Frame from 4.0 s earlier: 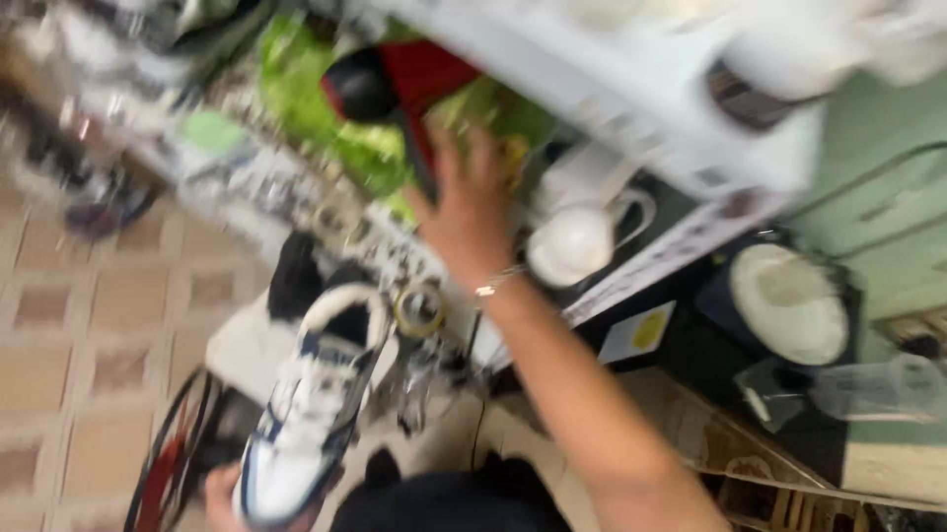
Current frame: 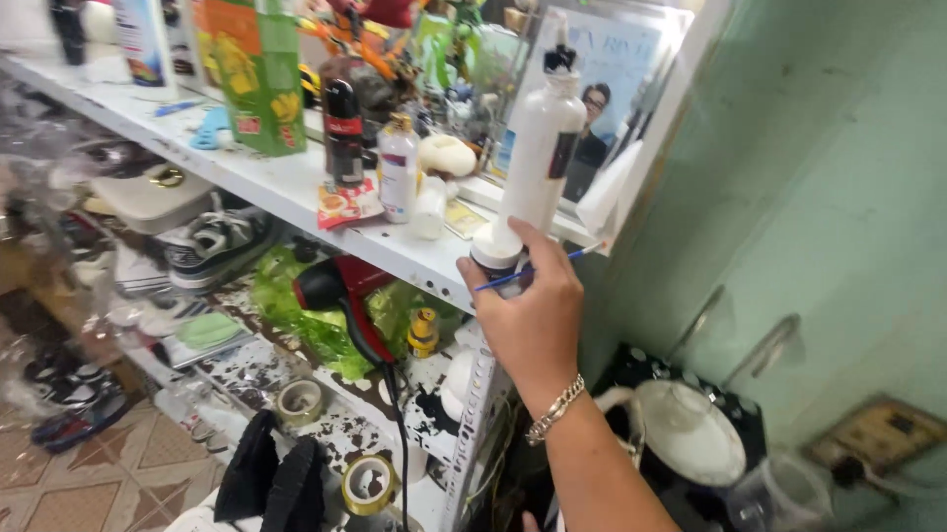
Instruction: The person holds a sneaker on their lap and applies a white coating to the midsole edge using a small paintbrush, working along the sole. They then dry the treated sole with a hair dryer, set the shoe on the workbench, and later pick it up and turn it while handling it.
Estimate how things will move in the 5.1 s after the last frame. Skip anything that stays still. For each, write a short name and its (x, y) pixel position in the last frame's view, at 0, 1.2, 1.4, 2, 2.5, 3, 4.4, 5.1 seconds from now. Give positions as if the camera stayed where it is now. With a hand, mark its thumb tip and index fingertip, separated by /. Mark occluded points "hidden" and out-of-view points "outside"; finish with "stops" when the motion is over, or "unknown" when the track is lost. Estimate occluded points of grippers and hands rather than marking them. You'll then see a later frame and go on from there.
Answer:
blue-handled paintbrush: (536, 267) outside outside outside outside outside outside outside
small dark jar of white paint: (499, 270) outside outside outside outside outside outside outside
white round jar lid: (496, 242) outside outside outside outside outside stops
right hand: (466, 268)/(518, 229) outside outside outside outside outside outside outside

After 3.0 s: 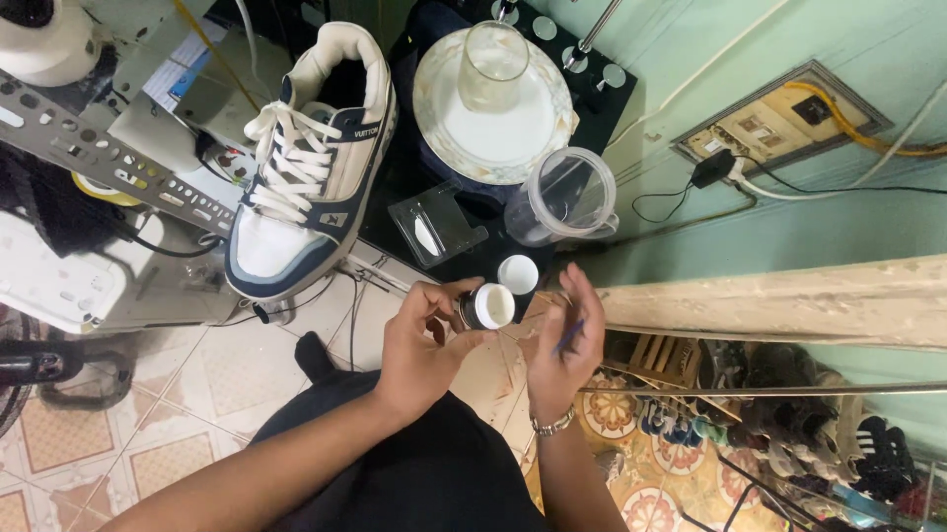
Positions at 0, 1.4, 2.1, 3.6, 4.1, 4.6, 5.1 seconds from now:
white and navy sneaker: (303, 170) (303, 170) (303, 170) (368, 167) (379, 172) stops
blue-handled paintbrush: (568, 328) (571, 311) (570, 306) (450, 301) (406, 266) (415, 251) (402, 246)
small dark jar of white paint: (485, 307) (495, 283) (494, 281) (504, 271) stops
left hand: (491, 333)/(448, 311) (479, 310)/(459, 322) (476, 308)/(456, 321) (271, 282)/(281, 236) (285, 278)/(294, 234) (292, 280)/(298, 240) (299, 287)/(297, 242)
right hand: (552, 306)/(579, 276) (543, 302)/(556, 296) (540, 297)/(554, 290) (441, 293)/(458, 292) (402, 257)/(411, 261) (407, 249)/(422, 244) (387, 238)/(406, 240)

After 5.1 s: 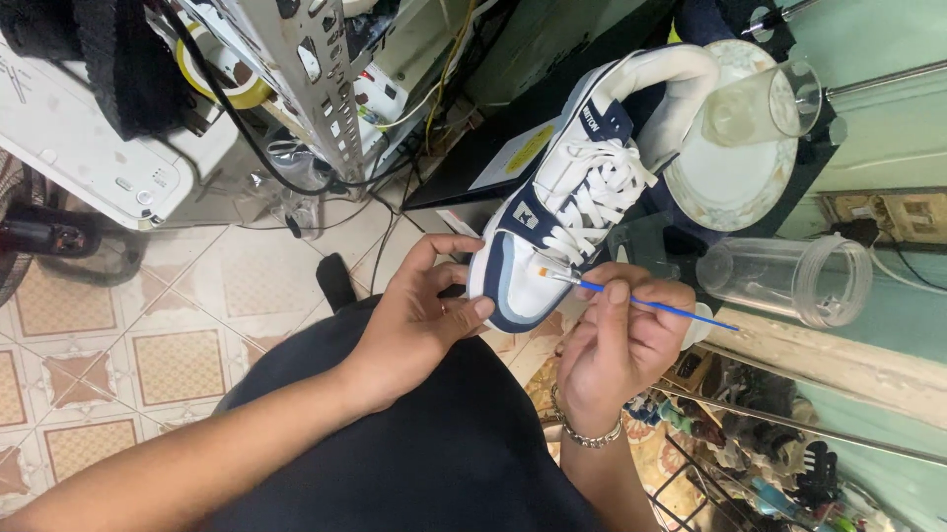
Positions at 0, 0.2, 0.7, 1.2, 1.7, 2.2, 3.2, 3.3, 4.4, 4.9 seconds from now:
blue-handled paintbrush: (633, 300) (636, 298) (624, 298) (621, 297) (617, 305) (629, 310) (632, 315) (627, 314) (616, 316) (652, 347)
left hand: (490, 306)/(483, 248) (491, 305)/(482, 246) (490, 304)/(481, 245) (488, 303)/(480, 245) (489, 303)/(481, 245) (487, 304)/(482, 239) (486, 308)/(468, 248) (485, 308)/(465, 246) (485, 305)/(462, 234) (490, 315)/(490, 262)
right hand: (616, 286)/(636, 293) (616, 282)/(637, 288) (597, 281)/(627, 287) (592, 281)/(624, 286) (584, 286)/(618, 293) (598, 289)/(629, 297) (603, 297)/(633, 302) (594, 295)/(626, 300) (586, 304)/(617, 303) (637, 334)/(663, 337)

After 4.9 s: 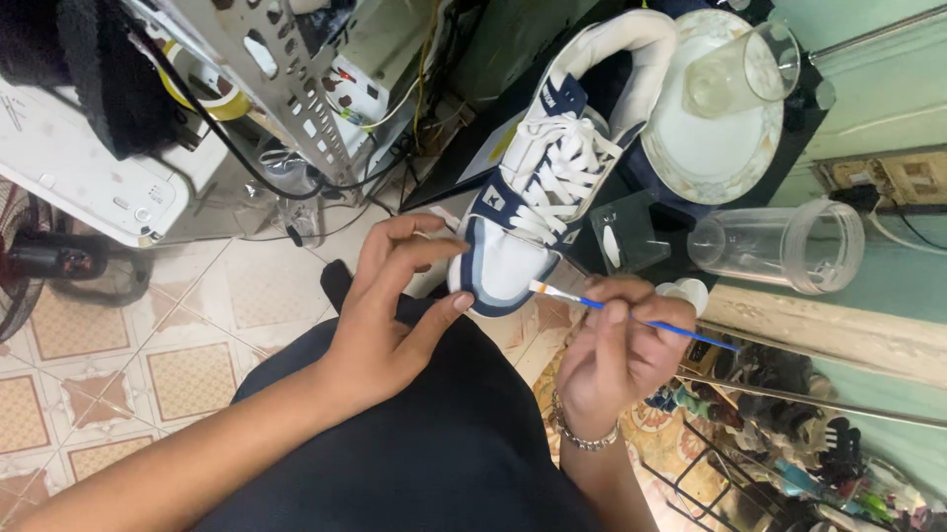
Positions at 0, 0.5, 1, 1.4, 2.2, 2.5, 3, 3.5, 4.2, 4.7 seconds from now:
blue-handled paintbrush: (630, 318) (755, 385) (726, 371) (724, 368) (695, 374) (646, 338) (622, 315) (597, 299) (589, 295) (591, 293)
left hand: (464, 297)/(457, 244) (437, 301)/(433, 294) (446, 302)/(442, 290) (454, 312)/(433, 265) (498, 343)/(457, 233) (494, 339)/(442, 223) (488, 333)/(440, 224) (489, 327)/(440, 222) stops
right hand: (614, 307)/(642, 308) (730, 353)/(751, 373) (705, 343)/(721, 359) (704, 343)/(721, 360) (683, 364)/(707, 367) (632, 333)/(656, 334) (612, 308)/(627, 308) (567, 290)/(595, 287) (557, 284)/(583, 282) (560, 284)/(588, 282)

